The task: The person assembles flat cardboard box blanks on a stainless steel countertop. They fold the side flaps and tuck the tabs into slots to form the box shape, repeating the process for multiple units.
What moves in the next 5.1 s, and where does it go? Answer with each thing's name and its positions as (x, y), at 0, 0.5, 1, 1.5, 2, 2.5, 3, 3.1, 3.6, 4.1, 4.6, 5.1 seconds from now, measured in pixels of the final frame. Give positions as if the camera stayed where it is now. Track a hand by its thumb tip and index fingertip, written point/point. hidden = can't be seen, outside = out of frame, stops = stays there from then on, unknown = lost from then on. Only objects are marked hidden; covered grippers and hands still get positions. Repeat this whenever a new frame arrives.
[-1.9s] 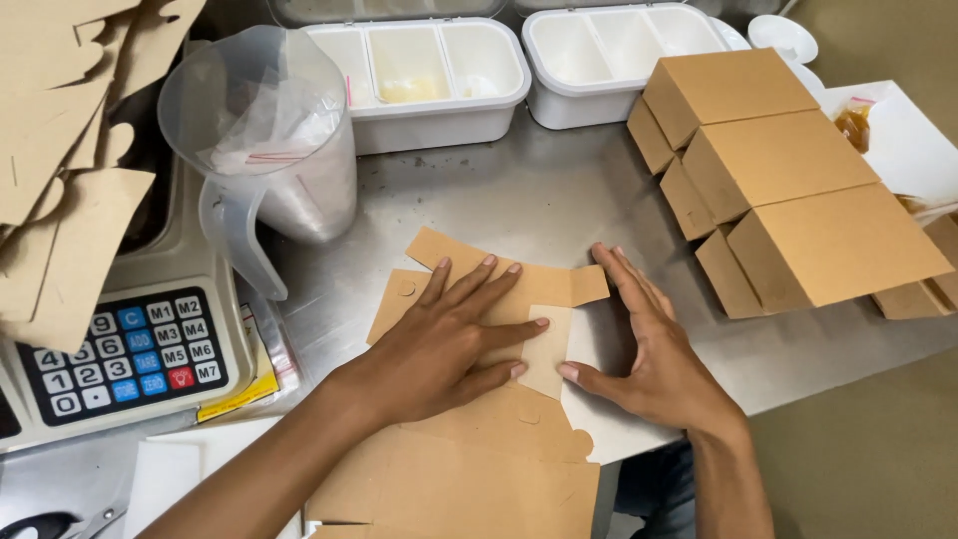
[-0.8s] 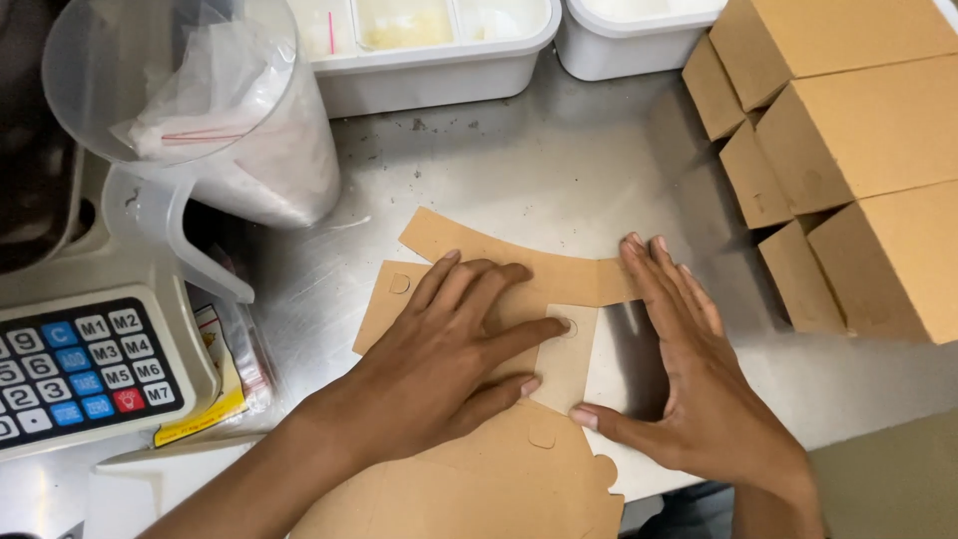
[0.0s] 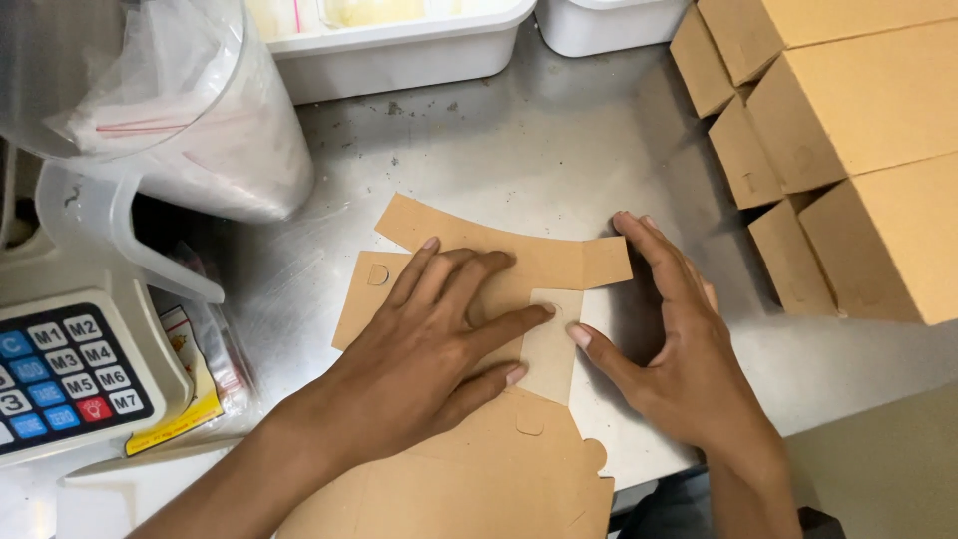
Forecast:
left hand: (523, 368)/(550, 311) (518, 377)/(547, 319) (510, 389)/(545, 327) (511, 391)/(543, 321) (511, 389)/(544, 324) (512, 387)/(544, 322) (516, 389)/(547, 321) (516, 391)/(547, 323) (512, 395)/(545, 329) (514, 386)/(539, 320) stops
right hand: (575, 332)/(618, 218) (582, 302)/(626, 210) (574, 347)/(611, 225) (553, 400)/(601, 227) (565, 355)/(605, 223) (569, 329)/(604, 217) (576, 311)/(613, 215) (578, 309)/(618, 211) (576, 293)/(590, 201) (548, 383)/(570, 223) (553, 387)/(566, 223) (562, 360)/(572, 222)

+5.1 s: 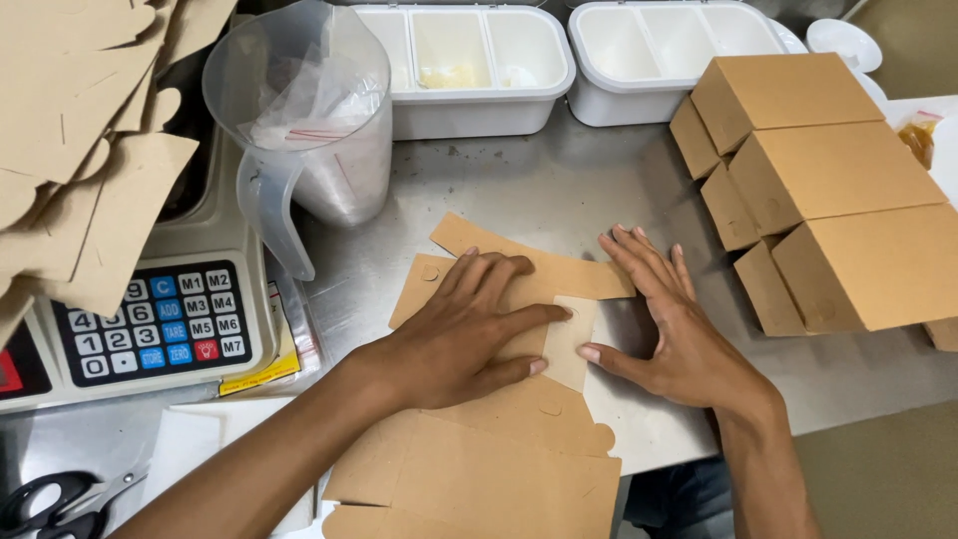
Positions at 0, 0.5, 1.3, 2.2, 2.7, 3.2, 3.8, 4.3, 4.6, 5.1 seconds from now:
brown cardboard box blank: (485, 407) (485, 408) (489, 403) (488, 405) (492, 403) (495, 389) (498, 382) (497, 383) (493, 392) (489, 365)
left hand: (542, 365)/(564, 318) (540, 364)/(567, 315) (544, 361)/(568, 310) (543, 360)/(566, 310) (543, 357)/(563, 305) (539, 341)/(553, 289) (541, 343)/(555, 290) (537, 342)/(554, 290) (535, 346)/(551, 296) (443, 248)/(424, 226)
right hand: (583, 351)/(596, 240) (585, 341)/(600, 238) (597, 312)/(606, 239) (594, 299)/(600, 239) (586, 287)/(580, 228) (570, 302)/(555, 222) (568, 327)/(555, 224) (570, 297)/(557, 221) (573, 271)/(558, 222) (513, 266)/(483, 231)

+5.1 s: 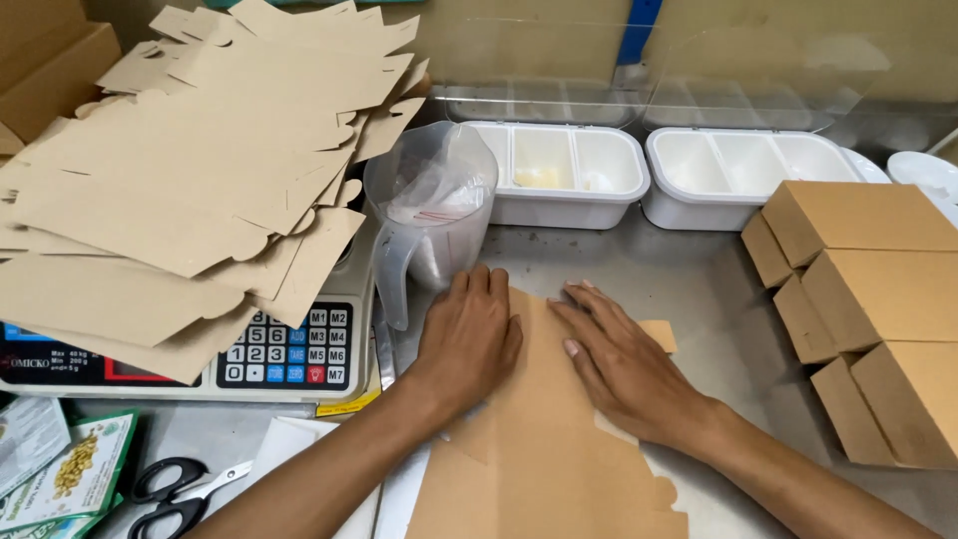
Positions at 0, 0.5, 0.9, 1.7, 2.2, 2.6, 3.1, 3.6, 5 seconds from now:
brown cardboard box blank: (542, 434) (589, 417) (592, 419) (594, 427) (593, 429) (594, 429) (596, 434) (603, 447) (602, 447)
left hand: (513, 319)/(500, 297) (515, 328)/(520, 302) (536, 318)/(555, 301) (551, 380)/(553, 315) (547, 386)/(550, 318) (548, 376)/(560, 316) (544, 364)/(550, 306) (533, 336)/(537, 298) (542, 381)/(546, 308)
right hand: (575, 343)/(551, 309) (628, 341)/(585, 307) (619, 339)/(579, 311) (572, 392)/(559, 302) (573, 392)/(558, 335) (573, 393)/(564, 325) (573, 400)/(559, 330) (570, 417)/(552, 346) (570, 417)/(556, 333)

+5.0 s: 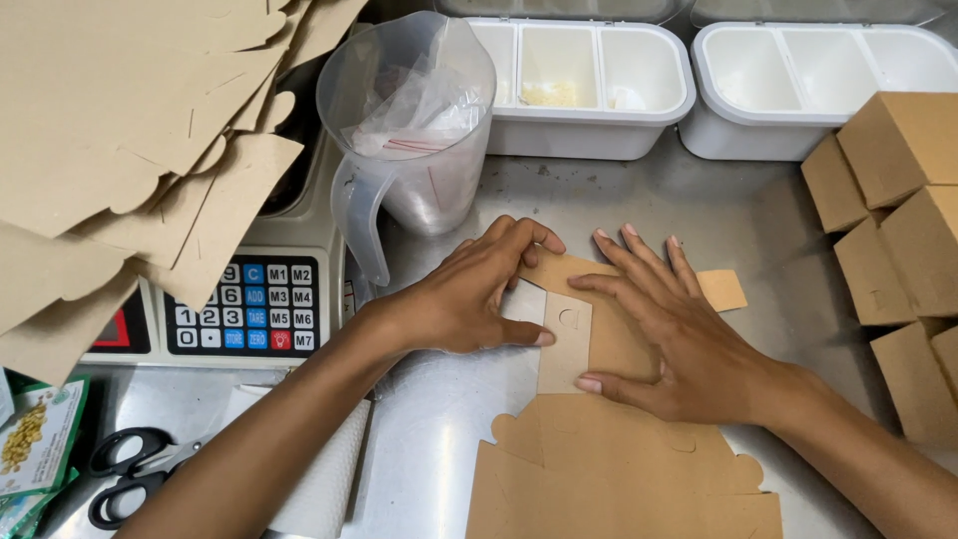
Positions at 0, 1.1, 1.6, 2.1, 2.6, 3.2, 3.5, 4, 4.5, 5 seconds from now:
left hand: (549, 346)/(557, 259) (552, 300)/(550, 251) (551, 300)/(544, 244) (549, 373)/(555, 258) (548, 371)/(558, 262) (549, 315)/(554, 252) (551, 307)/(554, 249) (553, 291)/(548, 242) (543, 386)/(563, 247) (537, 384)/(563, 246)
right hand: (581, 386)/(568, 289) (579, 384)/(569, 304) (580, 388)/(570, 298) (583, 386)/(572, 319) stops

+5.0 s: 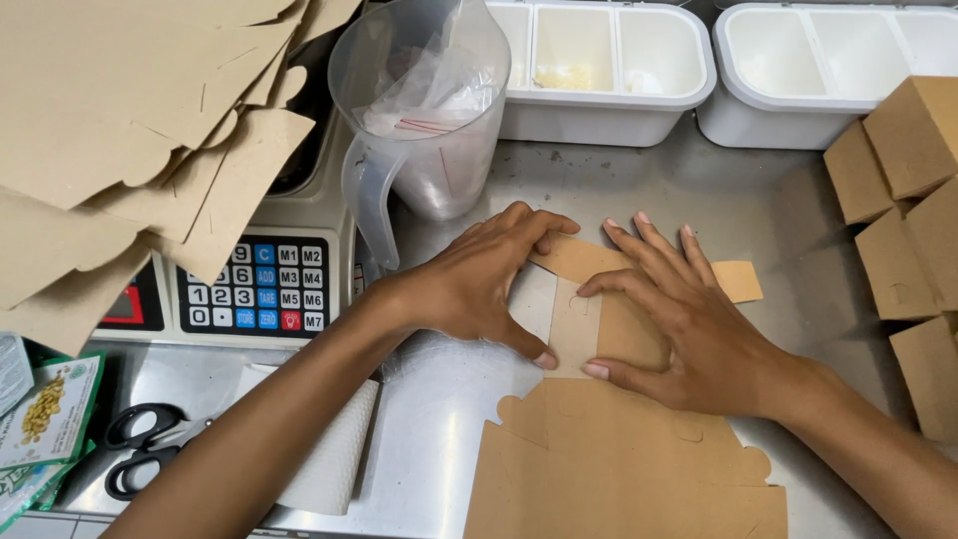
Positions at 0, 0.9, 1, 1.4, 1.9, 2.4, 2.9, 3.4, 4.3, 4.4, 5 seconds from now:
brown cardboard box blank: (623, 410) (621, 408) (624, 406) (645, 414) (682, 226) (746, 282) (749, 266) (625, 318) (613, 307) stops
left hand: (546, 370)/(575, 231) (564, 281)/(546, 230) (577, 276)/(537, 247) (561, 302)/(562, 298) (536, 178)/(535, 153) (529, 320)/(557, 348) (572, 315)/(575, 347) (558, 368)/(605, 336) (531, 408)/(542, 303) (530, 405)/(540, 300) (530, 353)/(538, 283)
right hand: (590, 370)/(581, 300) (600, 365)/(589, 282) (623, 347)/(618, 265) (767, 322)/(799, 354) outside/(949, 166) (956, 268)/outside outside/(942, 312) (684, 372)/(660, 390) (599, 396)/(553, 370) stops

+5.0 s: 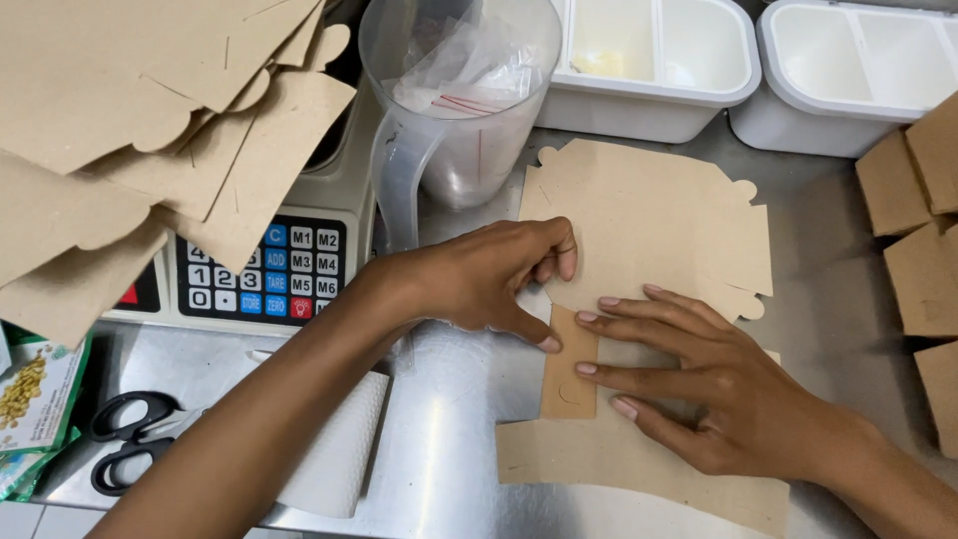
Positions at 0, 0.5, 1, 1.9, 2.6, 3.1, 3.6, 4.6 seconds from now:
brown cardboard box blank: (644, 314) (645, 318) (648, 317) (649, 317) (645, 322) (642, 324) (644, 318) (598, 319)
left hand: (551, 355)/(561, 282) (556, 323)/(561, 282) (557, 307)/(560, 286) (549, 402)/(574, 278) (553, 345)/(567, 276) (552, 343)/(564, 274) (557, 325)/(566, 271) (628, 416)/(671, 352)

